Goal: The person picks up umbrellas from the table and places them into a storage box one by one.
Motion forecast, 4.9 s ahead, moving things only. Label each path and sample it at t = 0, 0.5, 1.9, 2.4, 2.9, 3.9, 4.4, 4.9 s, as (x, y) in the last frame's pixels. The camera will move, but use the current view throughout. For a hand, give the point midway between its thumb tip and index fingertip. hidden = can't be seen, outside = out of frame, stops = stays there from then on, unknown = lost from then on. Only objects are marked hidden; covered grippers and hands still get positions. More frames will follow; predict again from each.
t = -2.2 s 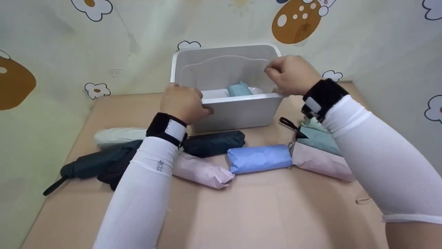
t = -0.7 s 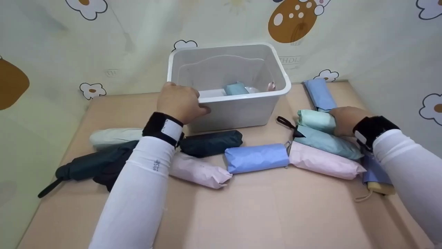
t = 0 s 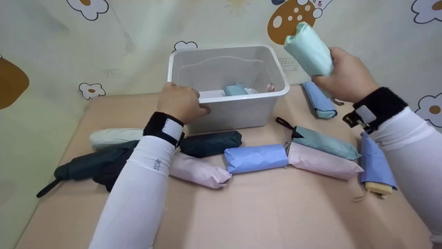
mint green folded umbrella: (312, 53) (253, 45) (238, 90) (237, 90) (237, 91) (221, 92) stops
right hand: (315, 68) (257, 60) (244, 90) (244, 86) (246, 92) (244, 95) (244, 82) (286, 79)

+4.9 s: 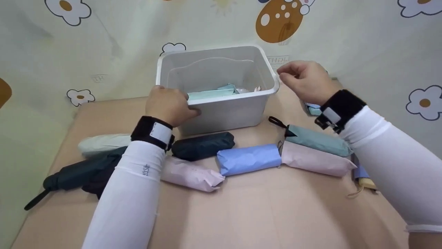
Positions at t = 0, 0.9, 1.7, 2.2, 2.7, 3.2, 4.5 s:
blue umbrella with tan handle: (362, 170) (362, 170) (372, 160) (372, 160) (366, 151) (358, 138) (330, 71)
right hand: (276, 78) (351, 132) (355, 150) (351, 147) (351, 137) (356, 139) (329, 74)

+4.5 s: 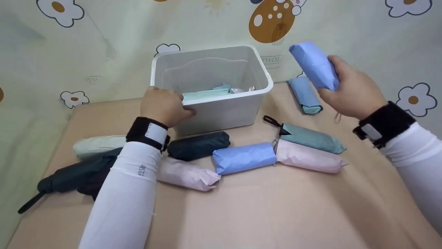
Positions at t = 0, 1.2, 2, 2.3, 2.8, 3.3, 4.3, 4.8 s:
blue umbrella with tan handle: (319, 69) (227, 63) (227, 67) (227, 71) (227, 85) stops
right hand: (320, 73) (232, 70) (232, 72) (233, 74) (235, 85) (237, 92) (235, 91) (232, 84)

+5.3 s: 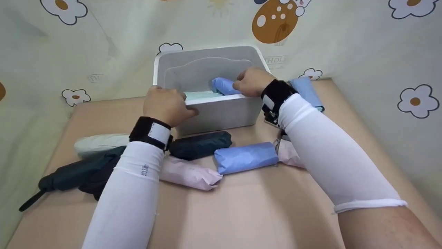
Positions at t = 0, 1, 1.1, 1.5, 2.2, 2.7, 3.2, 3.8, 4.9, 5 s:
right hand: (234, 85) (234, 81) (235, 79) (244, 71) (282, 108) (289, 135) (289, 141) (290, 140) (298, 139) (299, 139)

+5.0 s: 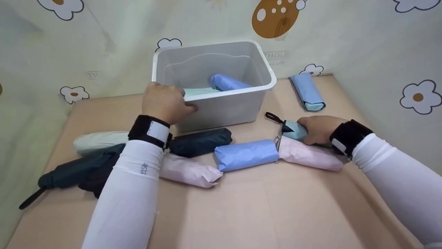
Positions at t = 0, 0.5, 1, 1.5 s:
teal umbrella with black handle: (303, 132) (303, 128) (307, 114) hidden
right hand: (299, 136) (289, 131) (291, 111) unknown

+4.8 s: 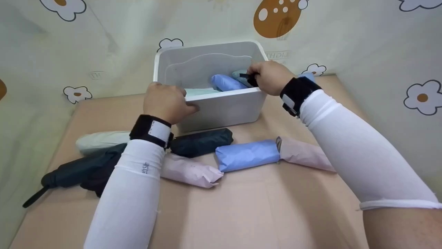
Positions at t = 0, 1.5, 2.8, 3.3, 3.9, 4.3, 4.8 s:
right hand: (249, 79) (248, 81) (250, 77) (250, 78) (263, 91) (284, 151) (283, 153)

